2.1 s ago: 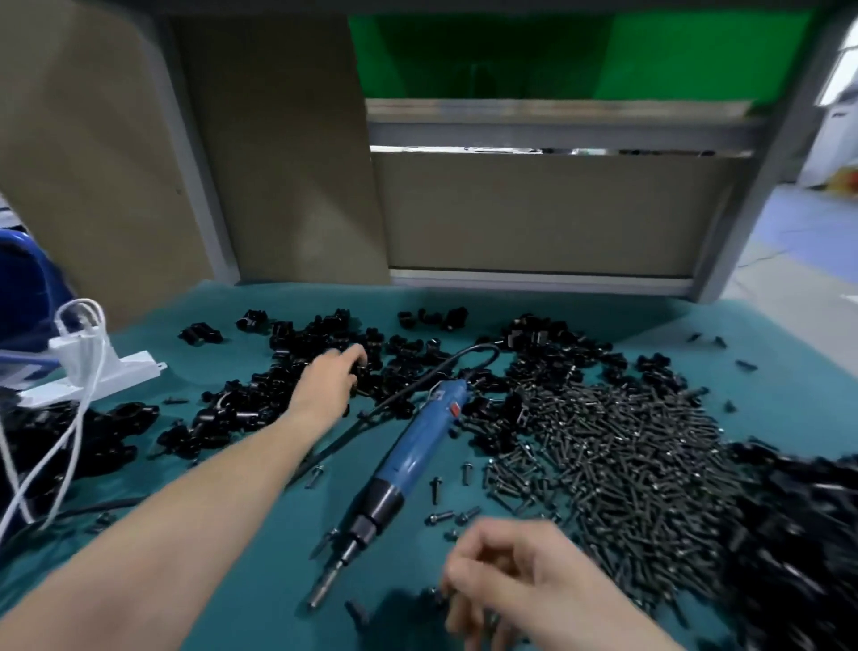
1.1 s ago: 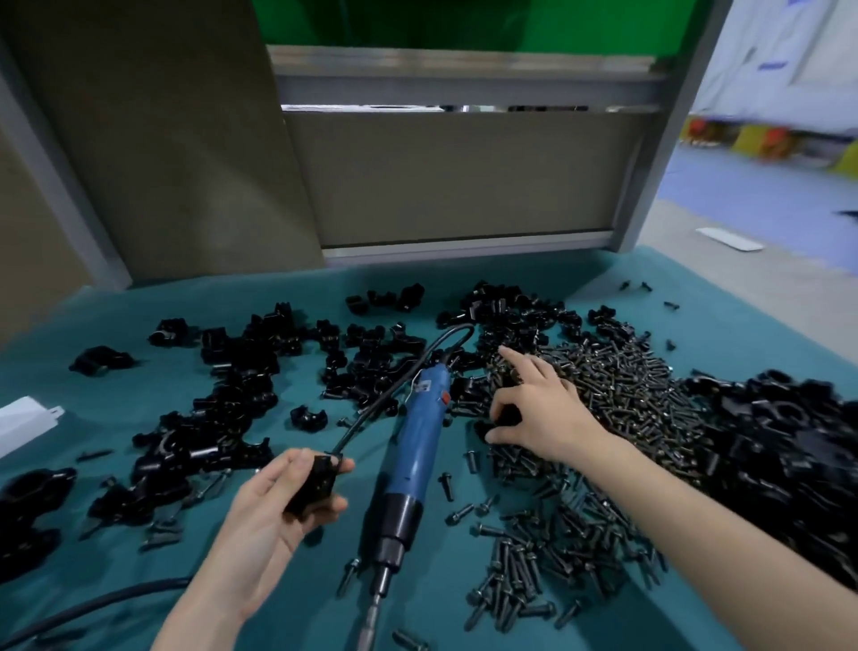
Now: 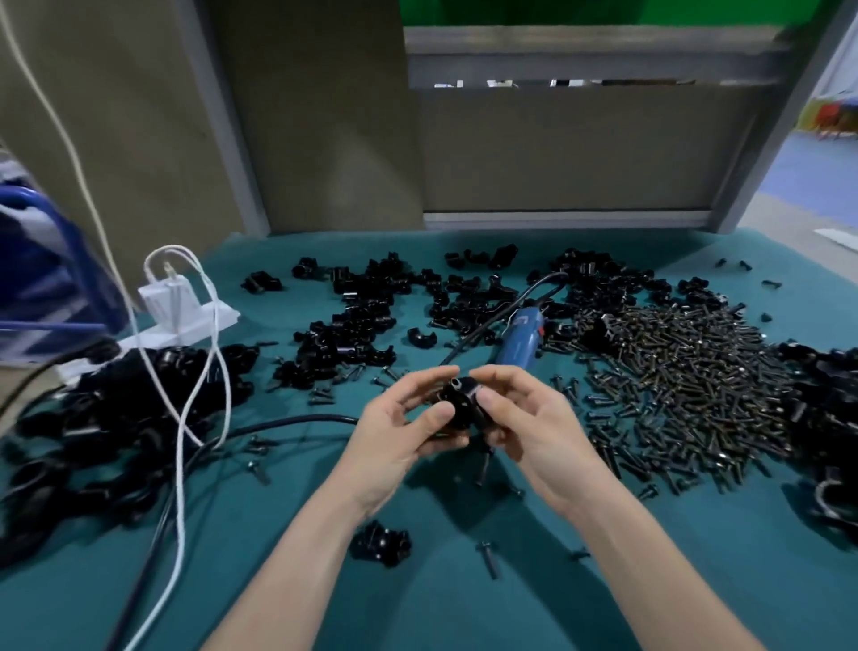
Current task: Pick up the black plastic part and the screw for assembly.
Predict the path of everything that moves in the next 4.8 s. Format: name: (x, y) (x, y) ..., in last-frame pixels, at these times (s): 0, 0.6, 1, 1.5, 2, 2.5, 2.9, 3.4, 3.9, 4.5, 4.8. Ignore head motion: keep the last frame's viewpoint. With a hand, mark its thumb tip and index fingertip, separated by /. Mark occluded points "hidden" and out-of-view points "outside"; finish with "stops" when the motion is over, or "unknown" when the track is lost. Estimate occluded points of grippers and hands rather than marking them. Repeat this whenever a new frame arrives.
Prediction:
black plastic clamp body: (453, 405) (439, 419) (449, 422) (450, 420) (439, 422) (434, 423) (434, 422) (437, 421) stops
black plastic clamp cap: (472, 401) (452, 413) (459, 413) (457, 412) (444, 415) stops
left hand: (450, 407)/(460, 377) (452, 416)/(460, 385) (464, 415)/(458, 395) (440, 429)/(442, 404) (431, 443)/(435, 411) (434, 442)/(438, 401) (443, 439)/(446, 387) (443, 434)/(447, 393) (447, 440)/(453, 399) stops
right hand: (473, 394)/(468, 379) (463, 402)/(443, 389) (469, 397)/(454, 390) (450, 426)/(444, 392) (438, 433)/(440, 399) (434, 433)/(437, 397) (437, 431)/(441, 401) (452, 429)/(449, 381) (418, 386)/(439, 371) (404, 379)/(398, 382) (402, 383)/(402, 382)

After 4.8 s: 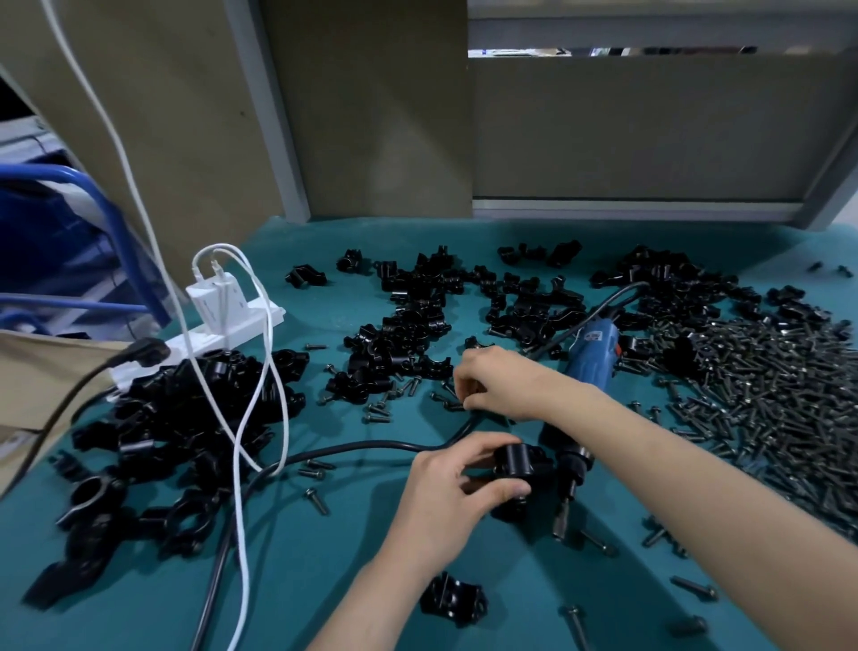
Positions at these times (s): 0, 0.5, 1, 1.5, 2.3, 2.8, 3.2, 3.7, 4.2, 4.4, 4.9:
black plastic clamp body: (519, 464) (516, 464) (499, 463) (501, 472) (500, 433) (496, 435) (489, 439) (505, 443) (511, 447) stops
black plastic clamp cap: (517, 458) (516, 458) hidden hidden hidden (513, 436) (502, 433) (514, 437) (519, 441) stops
dark metal screw: hidden hidden (494, 443) (499, 430) (507, 408) (495, 416) (478, 428) (518, 422) hidden hidden hidden
left hand: (526, 482)/(526, 440) (530, 478)/(527, 439) (520, 477)/(520, 443) (503, 477)/(517, 454) (526, 426)/(522, 405) (507, 434)/(509, 421) (514, 444)/(513, 423) (523, 451)/(523, 419) (520, 455)/(531, 431) (523, 457)/(531, 428) (537, 463)/(543, 423)
right hand: (460, 400)/(461, 400) (440, 377)/(432, 377) (493, 445)/(485, 437) (493, 469)/(497, 458) (525, 428)/(510, 411) (568, 379)/(578, 387) (508, 449)/(496, 412) (522, 447)/(514, 413) (527, 452)/(517, 419) (531, 449)/(520, 416) (536, 451)/(522, 415)

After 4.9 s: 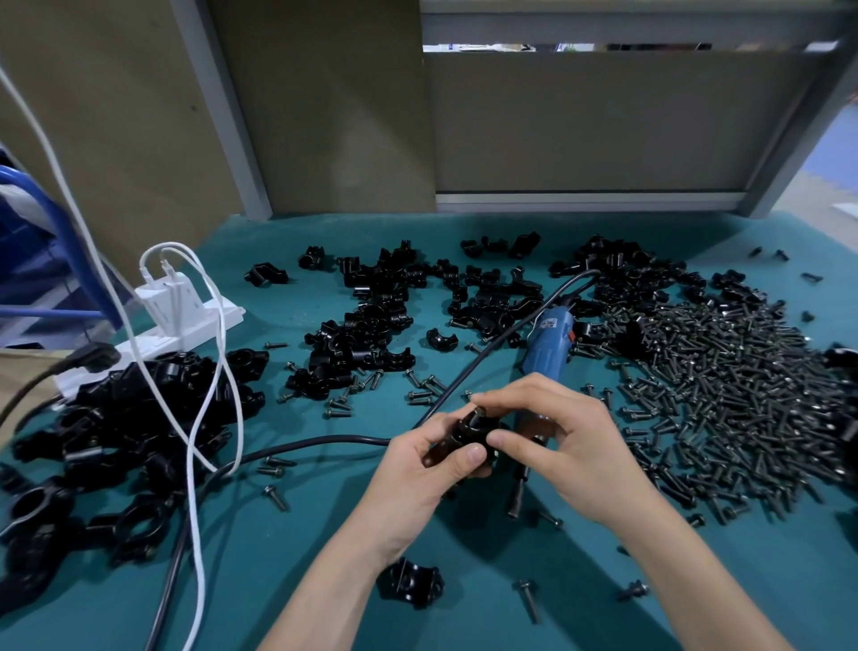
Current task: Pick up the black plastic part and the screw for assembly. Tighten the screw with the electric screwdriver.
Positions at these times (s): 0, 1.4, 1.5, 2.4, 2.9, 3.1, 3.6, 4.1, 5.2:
blue electric screwdriver: (544, 362) (544, 362) (544, 362) (558, 362) (553, 366) (555, 363) (554, 363) (567, 359) (565, 359)
black plastic clamp body: (466, 435) (456, 437) (460, 435) (448, 466) (440, 465) (440, 465) (441, 466) hidden (427, 462)
black plastic clamp cap: (475, 428) (475, 432) (475, 432) (461, 471) (453, 472) (453, 472) (456, 472) hidden (434, 462)
dark metal screw: hidden (460, 419) (459, 416) (463, 445) (453, 441) (452, 441) (447, 440) hidden hidden
left hand: (487, 445)/(495, 408) (475, 426)/(480, 412) (469, 430)/(473, 413) (461, 453)/(468, 451) (455, 448)/(461, 434) (454, 448)/(457, 435) (455, 442)/(469, 449) unknown
right hand: (488, 434)/(473, 400) (470, 437)/(476, 407) (501, 386)/(518, 372) (592, 308)/(558, 315) (592, 312)/(548, 324) (585, 315)/(550, 327) (580, 313)/(562, 322) (595, 309)/(572, 298) (601, 314)/(571, 309)

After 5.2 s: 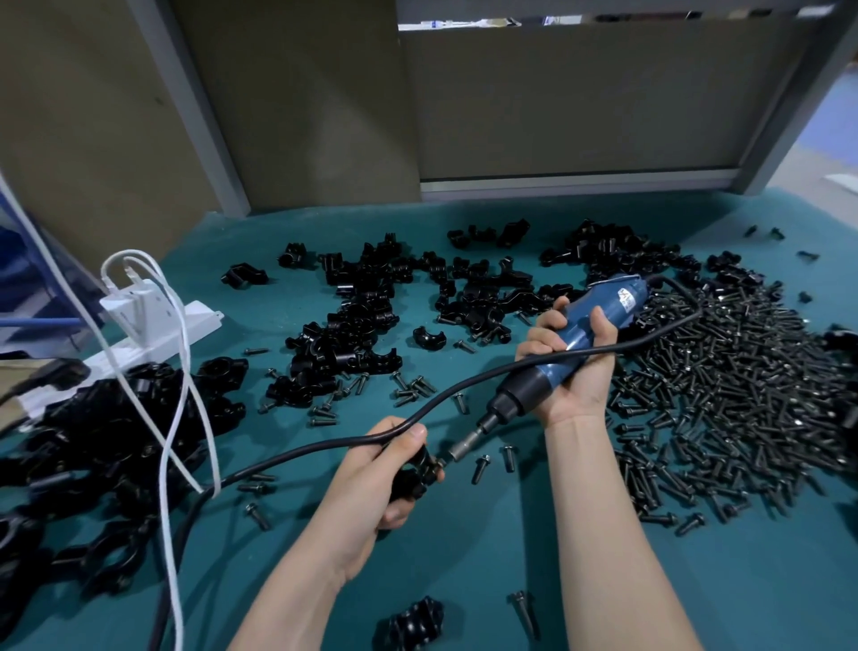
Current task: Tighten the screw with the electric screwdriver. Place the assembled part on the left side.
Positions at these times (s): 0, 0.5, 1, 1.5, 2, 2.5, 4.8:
blue electric screwdriver: (555, 360) (548, 364) (544, 363) (536, 365) (537, 365) (531, 364) hidden
black plastic clamp body: (413, 475) (406, 468) (400, 457) (408, 463) (405, 469) (400, 470) (774, 398)
black plastic clamp cap: (421, 475) (413, 471) (410, 468) (415, 472) (410, 476) (404, 474) (787, 403)
left hand: (427, 431)/(423, 452) (428, 442)/(423, 451) (423, 448)/(418, 448) (412, 417)/(424, 449) (410, 433)/(413, 458) (409, 424)/(419, 454) (789, 408)/(806, 404)
right hand: (593, 310)/(561, 304) (584, 313)/(554, 308) (579, 312)/(554, 309) (564, 310)/(547, 312) (572, 313)/(546, 302) (567, 309)/(542, 298) unknown

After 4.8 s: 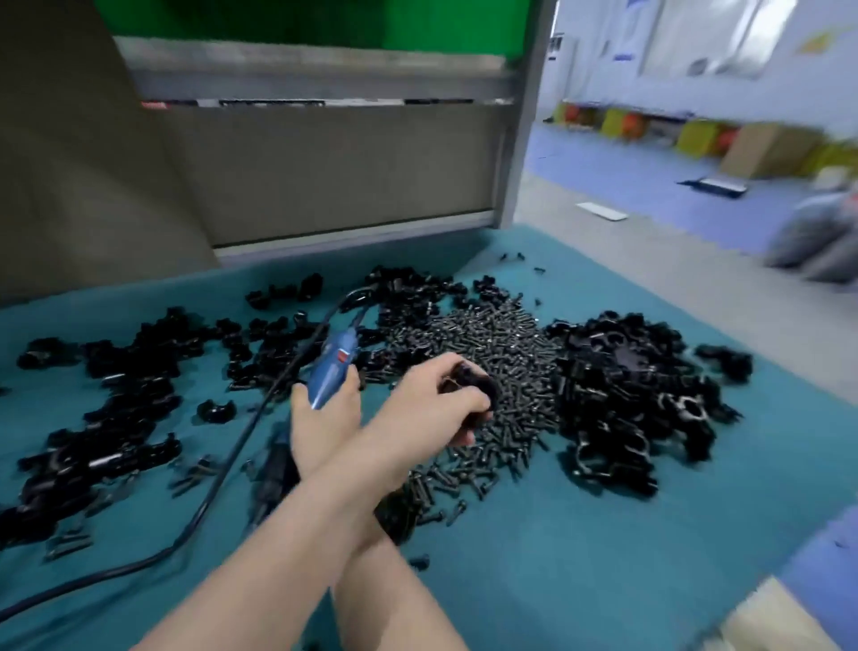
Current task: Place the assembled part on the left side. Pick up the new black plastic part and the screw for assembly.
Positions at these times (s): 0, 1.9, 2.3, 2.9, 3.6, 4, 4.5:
blue electric screwdriver: hidden hidden hidden (306, 420) (238, 410) stops
black plastic clamp body: hidden hidden hidden (323, 272) (171, 523) (180, 525) (135, 500)
black plastic clamp cap: hidden hidden hidden hidden (239, 463) (229, 451) (214, 450)
left hand: (483, 396)/(491, 390) (398, 272)/(404, 282) (415, 296)/(407, 296) (310, 279)/(319, 283) (200, 519)/(203, 466) (194, 517)/(202, 493) (147, 497)/(160, 473)

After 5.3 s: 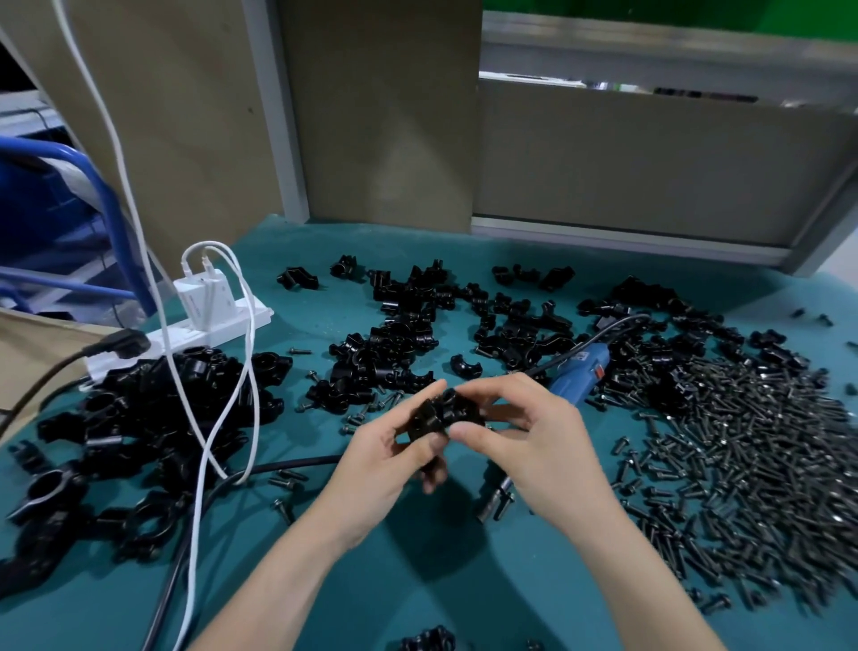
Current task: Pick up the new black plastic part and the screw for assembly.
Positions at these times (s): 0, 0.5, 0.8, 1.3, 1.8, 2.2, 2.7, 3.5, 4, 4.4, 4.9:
black plastic clamp body: (429, 419) (435, 430) (437, 433) (438, 432) (428, 430) (432, 432) (456, 414) (452, 415) (440, 426) (449, 431) (461, 443)
black plastic clamp cap: (460, 409) (455, 421) (456, 424) (455, 424) (442, 413) (445, 413) (469, 410) (464, 418) (452, 433) (458, 440) (471, 452)
left hand: (450, 442)/(446, 385) (452, 456)/(462, 443) (452, 465)/(463, 449) (451, 436)/(460, 385) (423, 415)/(454, 405) (436, 417)/(460, 397) (449, 428)/(474, 410) (443, 425)/(468, 413) (442, 435)/(453, 418) (447, 441)/(457, 425) (462, 456)/(469, 430)
right hand: (447, 428)/(451, 393) (443, 441)/(443, 402) (441, 450)/(441, 410) (435, 448)/(436, 412) (434, 440)/(449, 395) (441, 439)/(466, 393) (461, 435)/(476, 399) (454, 440)/(468, 414) (446, 452)/(462, 425) (655, 431)/(640, 427) (631, 446)/(618, 432)

